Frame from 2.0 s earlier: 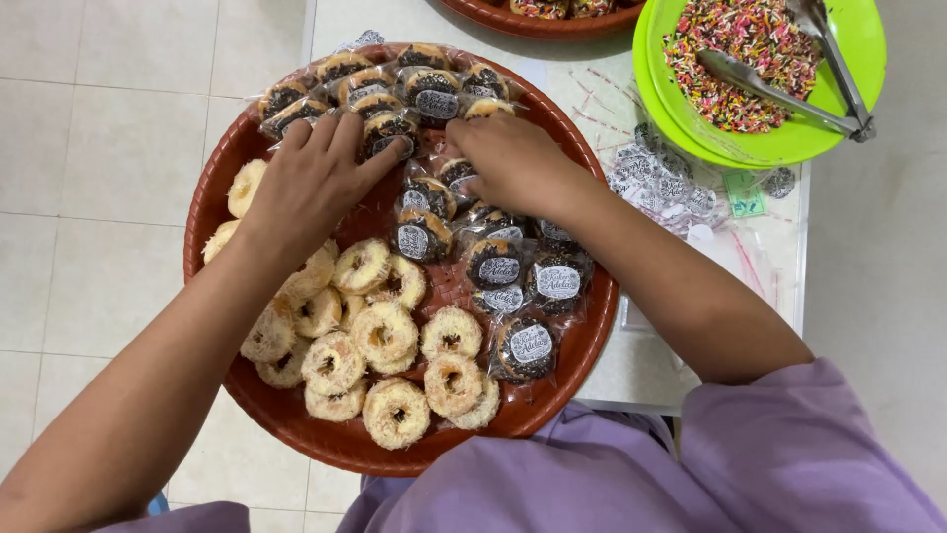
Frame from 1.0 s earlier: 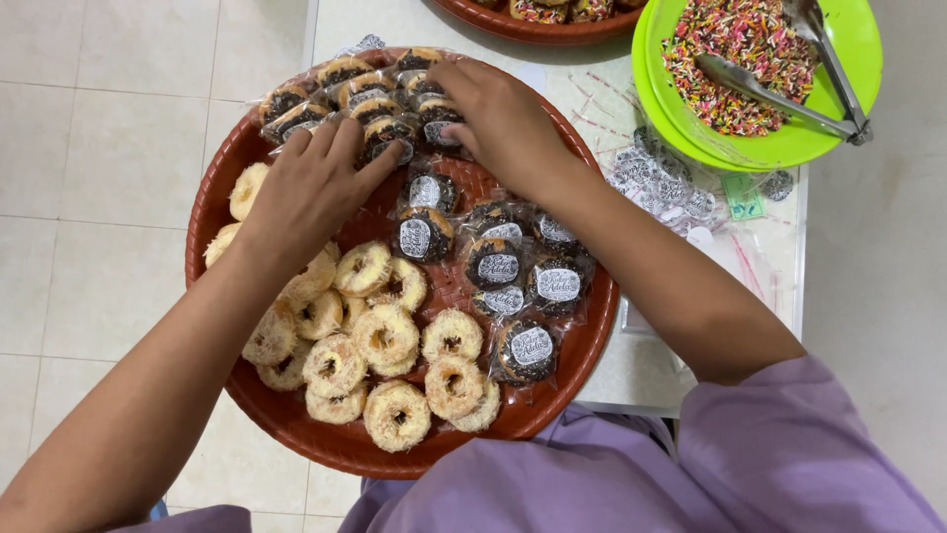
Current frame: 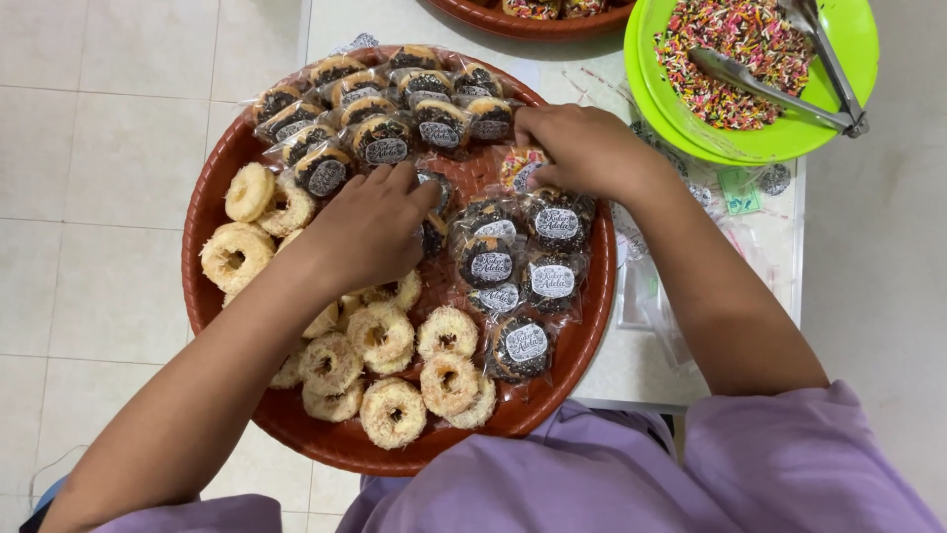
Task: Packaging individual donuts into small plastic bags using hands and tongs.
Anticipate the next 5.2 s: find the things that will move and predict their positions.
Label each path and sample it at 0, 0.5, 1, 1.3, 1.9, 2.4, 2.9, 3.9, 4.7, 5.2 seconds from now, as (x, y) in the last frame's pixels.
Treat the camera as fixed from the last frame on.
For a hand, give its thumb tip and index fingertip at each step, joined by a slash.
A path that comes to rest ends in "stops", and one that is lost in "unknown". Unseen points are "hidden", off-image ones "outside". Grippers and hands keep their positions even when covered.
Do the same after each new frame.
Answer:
bagged rainbow sprinkle donut: (522, 169) (572, 271) stops
bagged chocolate donut: (429, 232) (419, 202) (475, 188) (549, 120) (555, 133) (561, 128) (558, 112) (535, 123) (531, 119) (528, 117)
left hand: (413, 239)/(428, 196) (411, 206)/(414, 191) (487, 180)/(460, 113) (428, 192)/(426, 161) (404, 237)/(435, 167) (420, 164)/(520, 120) (420, 162)/(502, 131) (413, 146)/(476, 98) (382, 197)/(372, 171) (431, 230)/(401, 191)
right hand: (537, 187)/(521, 145) (587, 280)/(573, 252) (471, 208)/(456, 122) (553, 141)/(563, 104) (558, 147)/(578, 130) (566, 142)/(594, 119) (562, 124)/(584, 105) (522, 143)/(565, 98) (471, 134)/(470, 122) (498, 208)/(488, 194)

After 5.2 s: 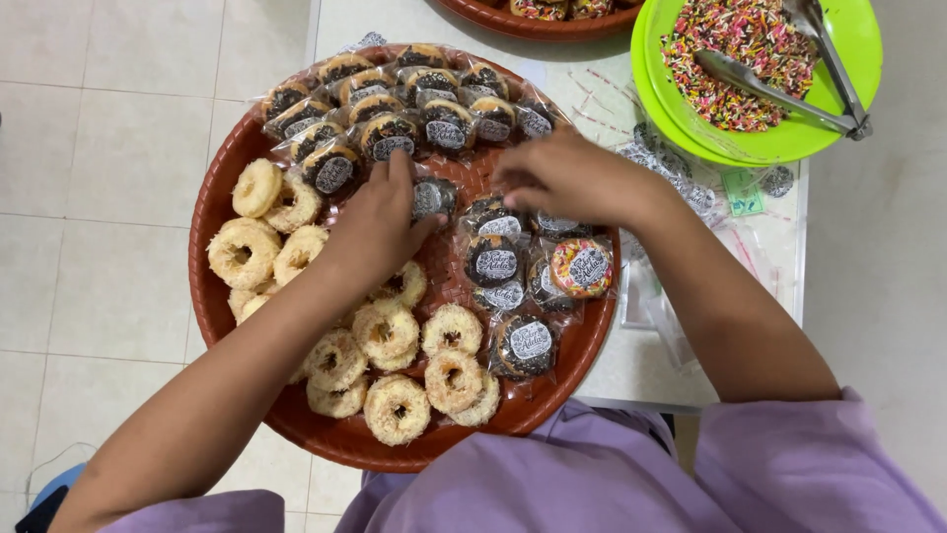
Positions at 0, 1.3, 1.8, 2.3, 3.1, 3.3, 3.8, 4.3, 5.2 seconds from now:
bagged chocolate donut: (431, 200) (512, 163) (512, 161) (503, 156) stops
bagged chocolate donut: (493, 261) (549, 145) (545, 150) stops
bagged chocolate donut: (494, 221) (494, 221) (494, 221) (494, 221) (343, 181) stops
bagged chocolate donut: (558, 224) (558, 224) (558, 224) (562, 213) (401, 165) (393, 160) (395, 158) stops
bagged chocolate donut: hidden hidden hidden hidden hidden hidden hidden (547, 213) (569, 213)
left hand: (437, 229)/(407, 189) (498, 150)/(514, 144) (490, 140)/(505, 134) (498, 241)/(472, 202) (336, 209)/(324, 175) (312, 207)/(322, 183) (336, 202)/(312, 180) (450, 266)/(451, 232) (489, 216)/(504, 185)
right hand: (504, 207)/(494, 193) (562, 165)/(569, 136) (555, 165)/(571, 137) (573, 231)/(573, 191) (428, 173)/(403, 149) (420, 148)/(394, 145) (420, 163)/(395, 122) (560, 218)/(553, 203) (579, 230)/(567, 181)

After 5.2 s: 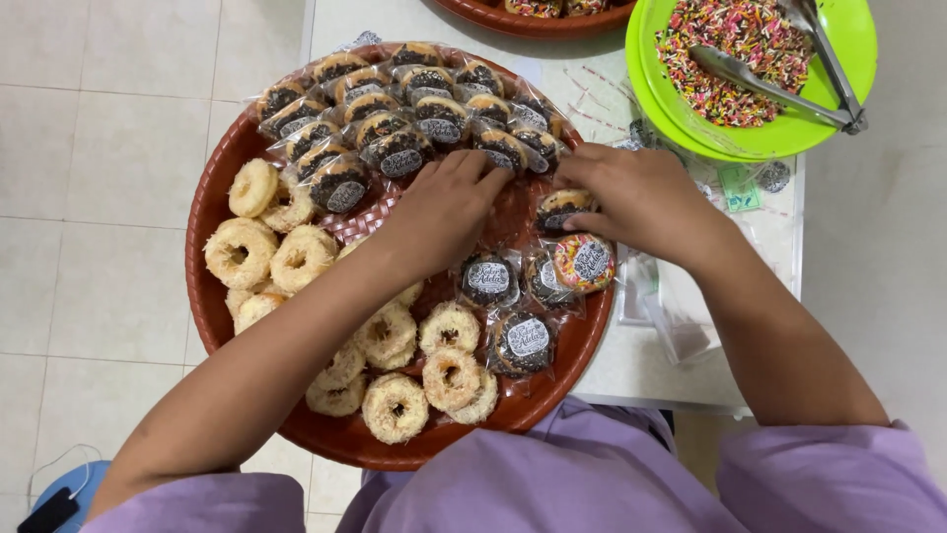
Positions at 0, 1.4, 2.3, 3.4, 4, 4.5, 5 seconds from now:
bagged chocolate donut: (565, 210) (458, 156) (465, 165) stops
bagged chocolate donut: (487, 278) (487, 278) (490, 283) (366, 196) stops
bagged chocolate donut: (550, 278) (550, 278) (550, 278) (551, 278) (555, 262) (449, 193) (411, 180)
left hand: (486, 214)/(501, 183) (370, 207)/(397, 163) (479, 322)/(481, 252) (357, 229)/(344, 196) (347, 208)/(351, 188) stops
right hand: (576, 227)/(563, 179) (460, 171)/(463, 136) (512, 191)/(513, 169) (557, 246)/(546, 248) (570, 279)/(562, 247) (457, 210)/(446, 178) (422, 185)/(409, 154)

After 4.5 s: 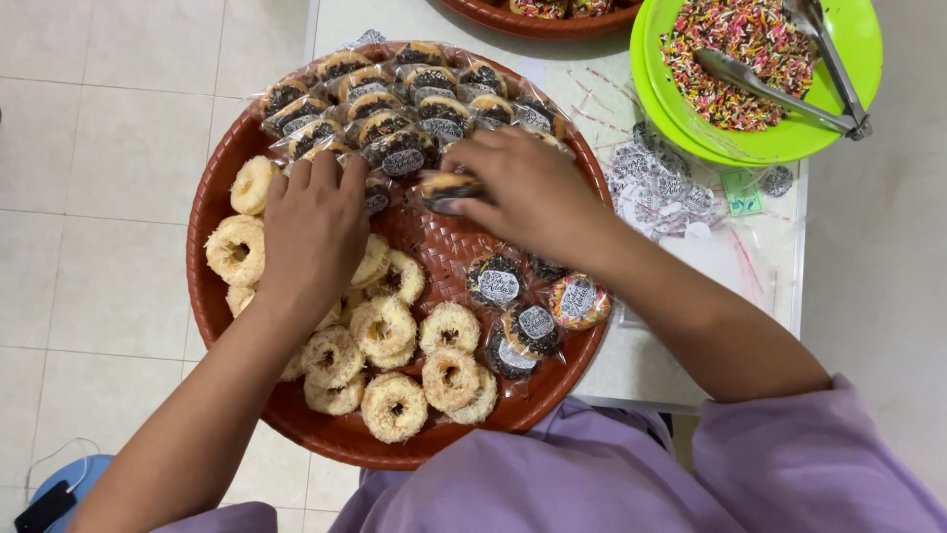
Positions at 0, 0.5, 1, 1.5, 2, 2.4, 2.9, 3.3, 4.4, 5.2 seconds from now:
bagged rainbow sprinkle donut: (579, 301) (579, 301) (579, 301) (579, 301) (579, 301) (579, 301) (579, 301) (562, 263) (574, 270) (627, 234)
bagged chocolate donut: (494, 281) (494, 281) (494, 281) (503, 279) (502, 278) (520, 227) (569, 210) (573, 210) (563, 201) (563, 201)
bagged chocolate donut: (451, 191) (413, 178) stops
bagged chocolate donut: (547, 268) (547, 268) (547, 268) (554, 252) (556, 185) (584, 184) (595, 198) stops
bagged chocolate donut: (531, 327) (531, 327) (531, 327) (531, 327) (531, 327) (531, 327) (531, 327) (531, 327) (555, 323) (536, 287)
left hand: (351, 208)/(352, 184) (347, 212)/(346, 184) (364, 223)/(349, 185) (498, 308)/(496, 255) (496, 298)/(496, 254) (500, 243)/(518, 215) (550, 194)/(574, 183) (566, 190)/(581, 184) (555, 309)/(526, 275) (510, 328)/(521, 265)
right hand: (460, 208)/(449, 176) (424, 183)/(412, 152) (447, 187)/(426, 151) (563, 271)/(542, 216) (559, 205)/(555, 175) (582, 198)/(601, 170) (622, 205)/(629, 175) (558, 287)/(563, 244) (570, 298)/(582, 243) (622, 257)/(640, 197)

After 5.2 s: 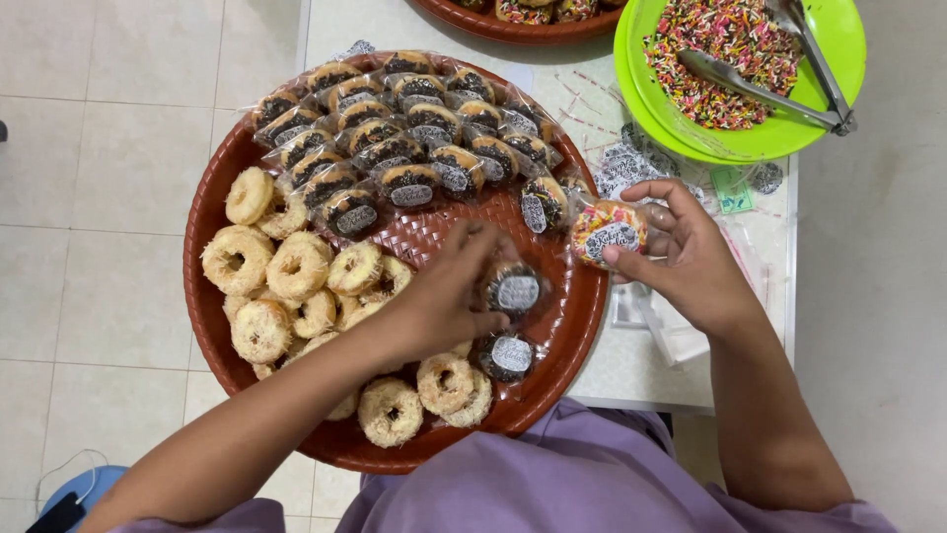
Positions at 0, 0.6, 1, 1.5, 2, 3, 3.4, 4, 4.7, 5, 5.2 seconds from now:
round brown tray: (397, 262) (397, 262) (397, 262) (397, 262) (397, 262) (397, 262) (397, 262) (397, 262) (398, 247) (392, 240) (395, 235)
bagged rainbow sprinkle donut: (608, 235) (589, 270) (576, 275) stops
bagged chocolate donut: (513, 289) (505, 233) (518, 214) (522, 211) (521, 211) (521, 211) (521, 211) (521, 211) hidden hidden hidden
bagged chocolate donut: (506, 355) (506, 355) (506, 355) (506, 355) (505, 352) (484, 215) (491, 226) (432, 151) stops
left hand: (498, 330)/(507, 268) (499, 249)/(508, 211) (506, 225)/(524, 186) (500, 229)/(519, 188) (463, 232)/(466, 199) (449, 303)/(465, 257) (469, 297)/(481, 241) (156, 173)/(166, 135) (151, 241)/(196, 237) (173, 313)/(198, 305) (195, 350)/(218, 324)
right hand: (608, 258)/(625, 198) (582, 279)/(603, 233) (565, 278)/(585, 246) (555, 282)/(581, 260) (511, 371)/(506, 318) (488, 233)/(489, 184) (512, 203)/(525, 170) (624, 319)/(637, 347) (603, 272)/(609, 233) (589, 215)/(591, 173) (575, 200)/(583, 147)

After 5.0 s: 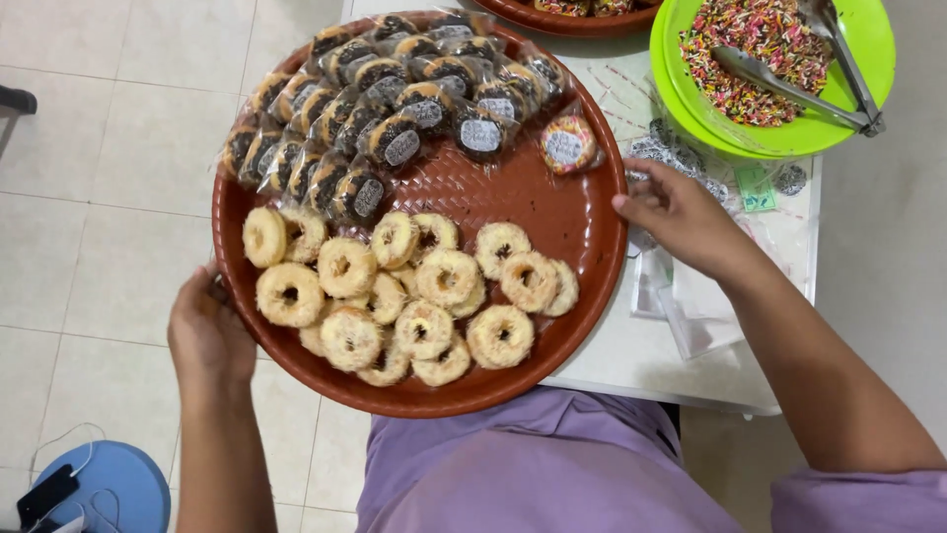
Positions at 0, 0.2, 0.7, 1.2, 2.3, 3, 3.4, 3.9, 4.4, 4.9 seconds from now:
bagged rainbow sprinkle donut: (568, 144) (568, 144) (547, 98) (541, 77) (547, 75) (556, 78) stops
bagged chocolate donut: (481, 132) (481, 132) (481, 132) (470, 116) (473, 109) stops
left hand: (202, 271)/(226, 265) (219, 310)/(242, 288) (238, 264)/(232, 238) (459, 169)/(475, 161) (458, 160)/(481, 151) (652, 395)/(591, 381) (639, 415)/(569, 388) (477, 273)/(454, 299) (491, 270)/(467, 291) (506, 270)/(487, 276)
right hand: (617, 200)/(619, 161) (603, 184)/(613, 136) (541, 123)/(574, 71) (543, 113)/(555, 50) (534, 120)/(559, 44) (793, 191)/(846, 175) (782, 244)/(798, 225) (742, 271)/(781, 260) (762, 248)/(769, 246) (757, 272)/(771, 255)

